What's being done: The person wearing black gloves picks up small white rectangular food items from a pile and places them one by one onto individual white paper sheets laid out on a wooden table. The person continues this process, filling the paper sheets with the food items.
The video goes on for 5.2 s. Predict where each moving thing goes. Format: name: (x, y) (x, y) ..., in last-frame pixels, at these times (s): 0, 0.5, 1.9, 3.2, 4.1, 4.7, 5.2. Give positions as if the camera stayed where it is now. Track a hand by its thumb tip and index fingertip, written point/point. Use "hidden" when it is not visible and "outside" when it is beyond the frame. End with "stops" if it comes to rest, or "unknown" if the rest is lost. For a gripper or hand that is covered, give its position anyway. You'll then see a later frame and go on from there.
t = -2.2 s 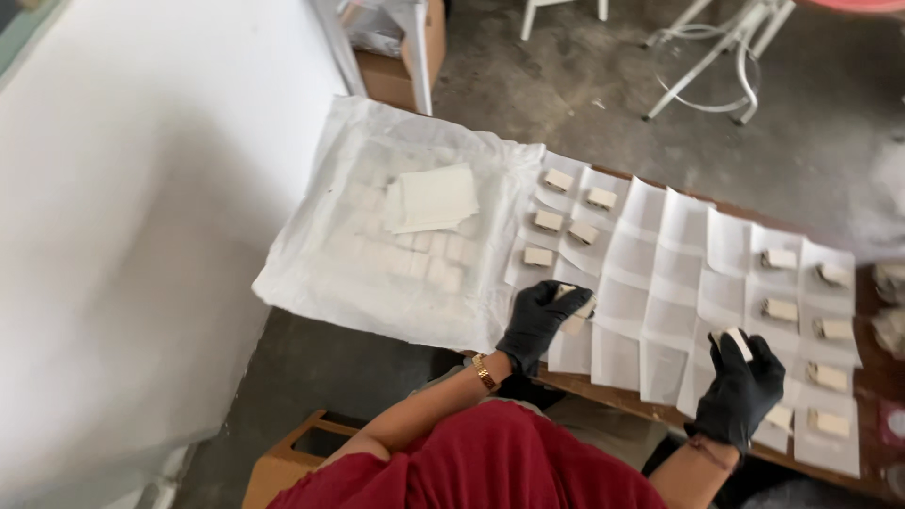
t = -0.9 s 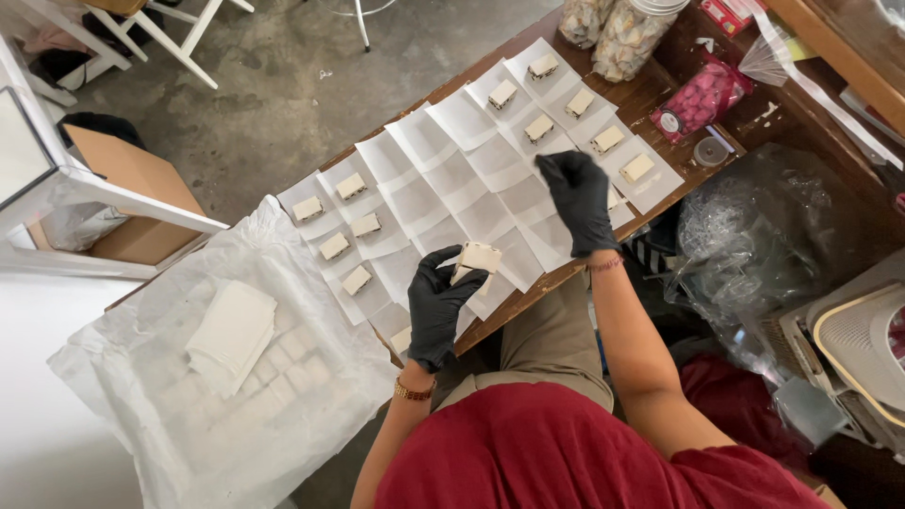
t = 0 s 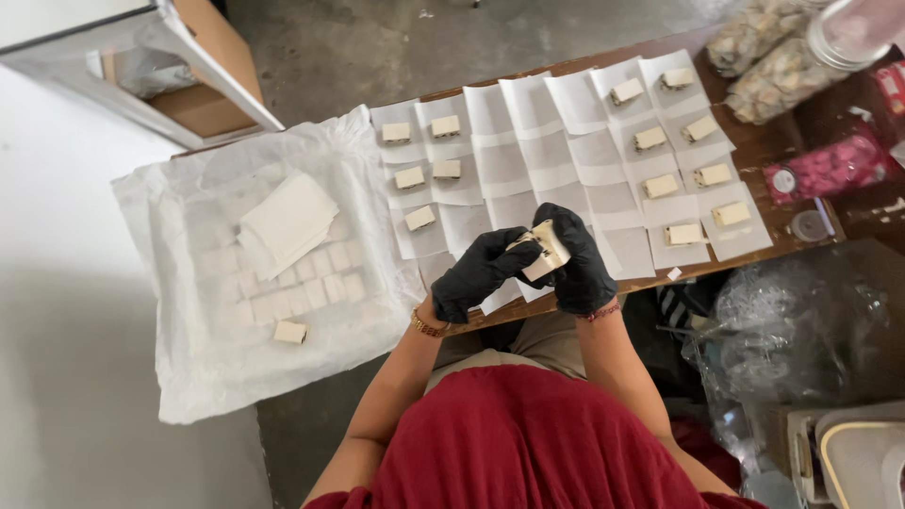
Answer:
cream nougat block: (552, 243) (523, 214) (530, 210) (547, 188) (598, 188) (581, 193) (580, 195)
cream nougat block: (530, 254) (502, 234) (506, 233) (500, 213) (479, 216) (465, 223) (447, 223)
left hand: (544, 242)/(545, 248) (518, 243)/(513, 228) (526, 240)/(521, 225) (508, 211)/(502, 205) (472, 204)/(471, 196) (475, 203)/(483, 201) (477, 207)/(467, 201)
right hand: (544, 219)/(535, 216) (509, 211)/(505, 189) (511, 220)/(518, 192) (547, 176)/(553, 175) (624, 176)/(615, 166) (604, 178)/(588, 167) (598, 179)/(585, 166)

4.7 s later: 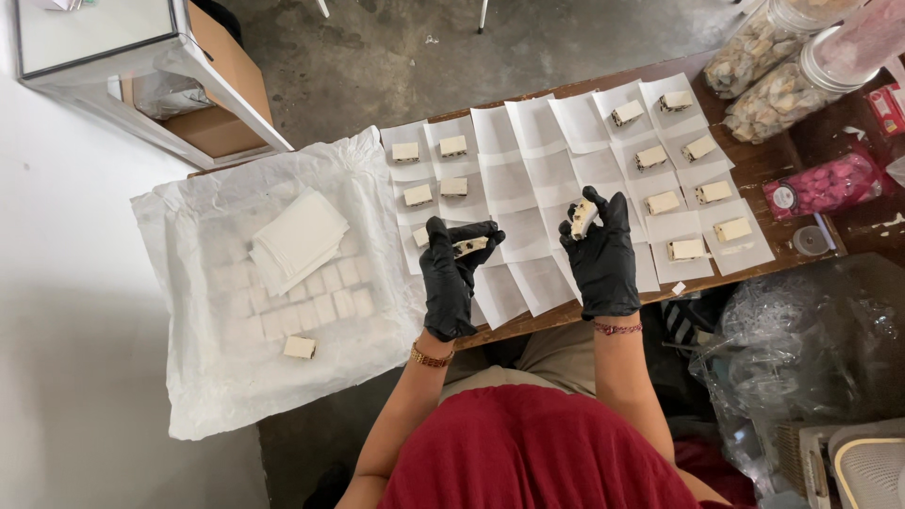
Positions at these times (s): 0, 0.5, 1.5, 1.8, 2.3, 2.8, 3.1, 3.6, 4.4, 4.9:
cream nougat block: (583, 216) (581, 218) (585, 215) (590, 210) (590, 210) (590, 211) (594, 219) (568, 231) (598, 229) (616, 228)
cream nougat block: (471, 246) (453, 246) (454, 247) (456, 248) (456, 250) (459, 248) (470, 253) (507, 267) (537, 280) (525, 265)
left hand: (481, 227)/(488, 225) (482, 230)/(473, 225) (481, 236)/(474, 234) (484, 237)/(476, 235) (486, 236)/(478, 233) (485, 236)/(479, 232) (496, 241)/(488, 230) (535, 261)/(526, 248) (548, 293)/(535, 301) (542, 271)/(537, 244)
right hand: (604, 202)/(589, 191) (599, 203)/(586, 190) (584, 212)/(578, 194) (587, 208)/(581, 194) (589, 208)/(583, 196) (583, 215)/(586, 196) (577, 220)/(592, 194) (577, 226)/(576, 197) (556, 242)/(558, 229) (621, 218)/(629, 209)

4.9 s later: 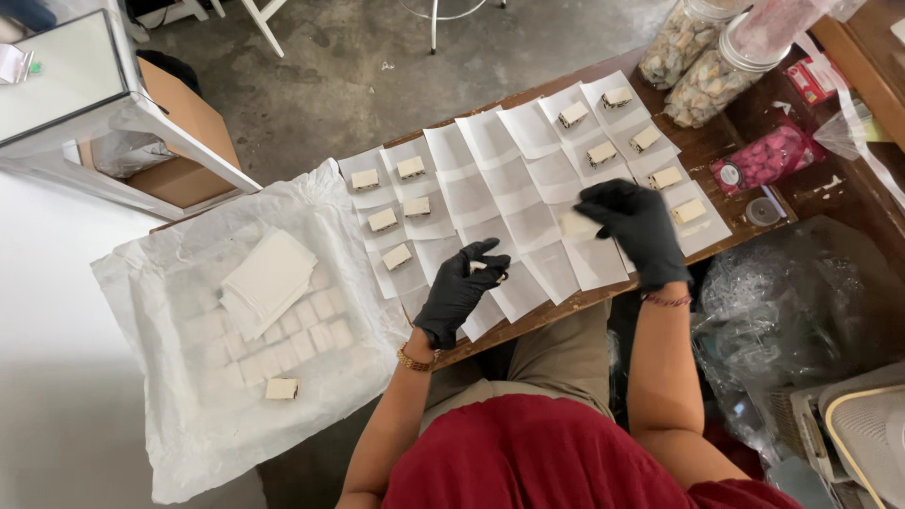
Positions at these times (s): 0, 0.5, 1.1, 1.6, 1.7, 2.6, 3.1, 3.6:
cream nougat block: (577, 223) (626, 215) (587, 262) (595, 260) stops
cream nougat block: (493, 271) (474, 260) (466, 256) (519, 244) (564, 209) stops
left hand: (508, 274)/(501, 249) (473, 255)/(481, 244) (445, 248)/(468, 236) (476, 268)/(462, 236) (444, 271)/(438, 242) (385, 320)/(377, 302) (285, 397)/(241, 405) (269, 396)/(215, 408)
right hand: (574, 214)/(580, 204) (625, 205)/(635, 186) (586, 245)/(603, 233) (522, 234)/(530, 222) (553, 210)/(564, 203) (479, 202)/(485, 209) (299, 362)/(291, 355) (265, 398)/(265, 390)

